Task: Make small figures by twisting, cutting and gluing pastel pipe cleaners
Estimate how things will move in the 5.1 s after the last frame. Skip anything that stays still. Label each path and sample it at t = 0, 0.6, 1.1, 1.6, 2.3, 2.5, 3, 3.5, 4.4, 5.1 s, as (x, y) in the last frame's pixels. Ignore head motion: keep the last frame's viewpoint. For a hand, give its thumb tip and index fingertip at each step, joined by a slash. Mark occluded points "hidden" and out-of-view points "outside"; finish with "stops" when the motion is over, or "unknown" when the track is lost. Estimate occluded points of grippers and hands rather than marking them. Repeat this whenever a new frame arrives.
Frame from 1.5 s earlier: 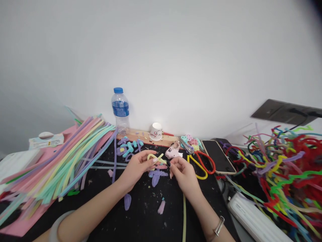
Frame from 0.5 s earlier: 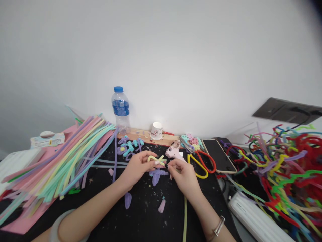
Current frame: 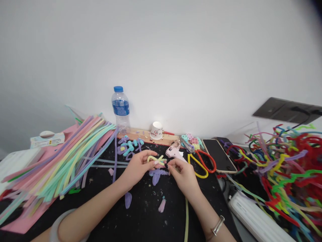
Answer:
pale yellow pipe cleaner loop: (155, 159) (150, 154) (151, 154) (149, 150) stops
long pale yellow pipe cleaner: (187, 206) (177, 195) stops
pale pink hot glue gun: (175, 153) (175, 152) (175, 153) (185, 148) (176, 157) (176, 157) (176, 158) (177, 157) (180, 154) (177, 150)
left hand: (159, 161)/(158, 155) (154, 154)/(155, 151) (154, 154)/(153, 150) (153, 152)/(151, 149) stops
right hand: (169, 165)/(167, 169) (183, 157)/(180, 150) (180, 161)/(179, 151) (180, 157)/(180, 157) (170, 165)/(172, 168) (170, 165)/(172, 169) (170, 165)/(173, 172) (171, 164)/(174, 172) (176, 160)/(176, 161) (175, 161)/(177, 158)

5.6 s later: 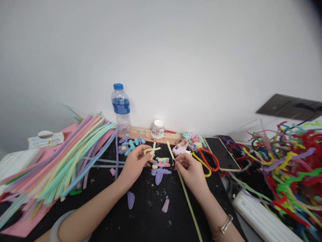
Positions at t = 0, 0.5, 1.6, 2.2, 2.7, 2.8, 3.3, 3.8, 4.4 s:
pale yellow pipe cleaner loop: (151, 150) (153, 152) (158, 157) (159, 159) (159, 159) (159, 159) (158, 160) stops
long pale yellow pipe cleaner: (184, 189) (194, 195) (200, 209) (200, 210) (201, 211) stops
left hand: (155, 152)/(153, 150) (157, 154)/(155, 152) (160, 161)/(161, 156) (161, 162)/(162, 159) (161, 161)/(162, 158) (161, 161)/(162, 158) (161, 161)/(161, 158) (161, 163)/(162, 159) (163, 165)/(162, 161)
right hand: (176, 163)/(176, 163) (178, 157)/(176, 166) (175, 162)/(174, 169) (175, 162)/(174, 169) (174, 162)/(175, 171) (174, 162)/(175, 171) (173, 162)/(176, 172) (173, 162)/(176, 172) (172, 162)/(173, 171)

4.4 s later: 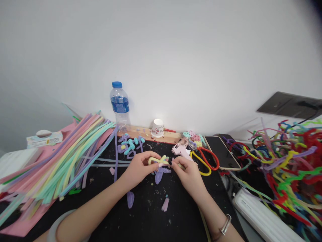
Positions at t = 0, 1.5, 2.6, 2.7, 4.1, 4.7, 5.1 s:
pale yellow pipe cleaner loop: (157, 160) (155, 159) (152, 156) (150, 154) (133, 141) (135, 141) (138, 142)
long pale yellow pipe cleaner: (201, 212) (170, 163) (191, 195) (191, 193) (182, 141) (177, 131) (193, 145)
scissors with red and yellow handles: (200, 155) (200, 155) (200, 155) (196, 151) (195, 153) (170, 166) (169, 165)
left hand: (162, 164)/(162, 160) (162, 164)/(158, 160) (158, 160)/(156, 157) (156, 158)/(154, 155) (141, 141)/(136, 140) (140, 142)/(138, 141) (144, 144)/(141, 143)
right hand: (172, 161)/(173, 170) (169, 166)/(165, 169) (181, 158)/(176, 152) (194, 155)/(192, 145) (191, 156)/(196, 154) (169, 171)/(176, 169) (167, 170)/(173, 167)

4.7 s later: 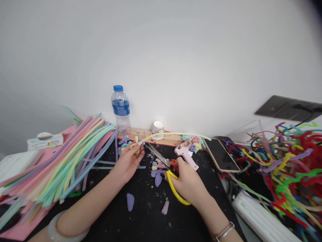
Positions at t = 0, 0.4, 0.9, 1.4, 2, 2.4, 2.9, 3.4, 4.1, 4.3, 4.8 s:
pale yellow pipe cleaner loop: (135, 143) (138, 144) (139, 146) (140, 147) (141, 148) (141, 148) (141, 148) (141, 147) (144, 150) stops
long pale yellow pipe cleaner: (177, 134) (193, 147) (193, 150) (189, 151) (188, 149) (190, 149) (188, 148) (174, 157) stops
left hand: (140, 144)/(138, 143) (144, 146)/(141, 146) (146, 148)/(142, 147) (147, 148)/(144, 147) (149, 149)/(145, 148) (149, 149)/(145, 148) (149, 150)/(145, 149) (148, 149)/(146, 148) (151, 150)/(150, 148) stops

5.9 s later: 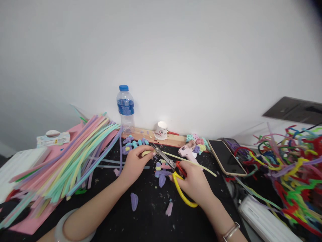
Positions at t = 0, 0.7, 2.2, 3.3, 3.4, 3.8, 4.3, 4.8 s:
pale yellow pipe cleaner loop: (148, 153) (149, 151) (164, 168) (167, 168) (167, 168) (167, 169) (169, 174) (167, 172)
scissors with red and yellow handles: (176, 169) (187, 160) (204, 156) stops
left hand: (154, 152)/(155, 152) (155, 151)/(155, 150) (169, 176)/(168, 162) (167, 172)/(171, 160) (167, 172)/(170, 160) (166, 172)/(168, 160) (169, 178)/(173, 164) (170, 180)/(172, 163)
right hand: (171, 175)/(182, 176) (183, 162)/(192, 169) (172, 170)/(176, 179) (169, 171)/(172, 174) (169, 172)/(172, 174) (168, 171)/(171, 175) (173, 167)/(175, 175) (172, 170)/(171, 177)

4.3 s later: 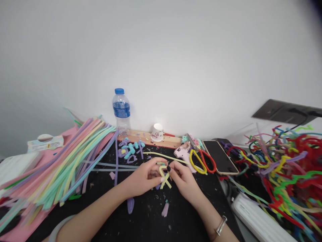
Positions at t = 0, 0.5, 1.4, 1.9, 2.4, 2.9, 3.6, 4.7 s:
pale yellow pipe cleaner loop: (165, 175) (162, 173) (168, 183) (167, 187) stops
left hand: (165, 179)/(168, 165) (166, 181)/(168, 164) (154, 159)/(155, 155) (151, 156)/(152, 155) (157, 164)/(157, 164) (158, 175)/(159, 174) stops
right hand: (168, 169)/(170, 176) (167, 171)/(167, 178) (173, 175)/(178, 182) (174, 180)/(176, 186) (173, 181)/(175, 183) (174, 181)/(173, 181) (174, 181)/(173, 183) (175, 181)/(175, 184)

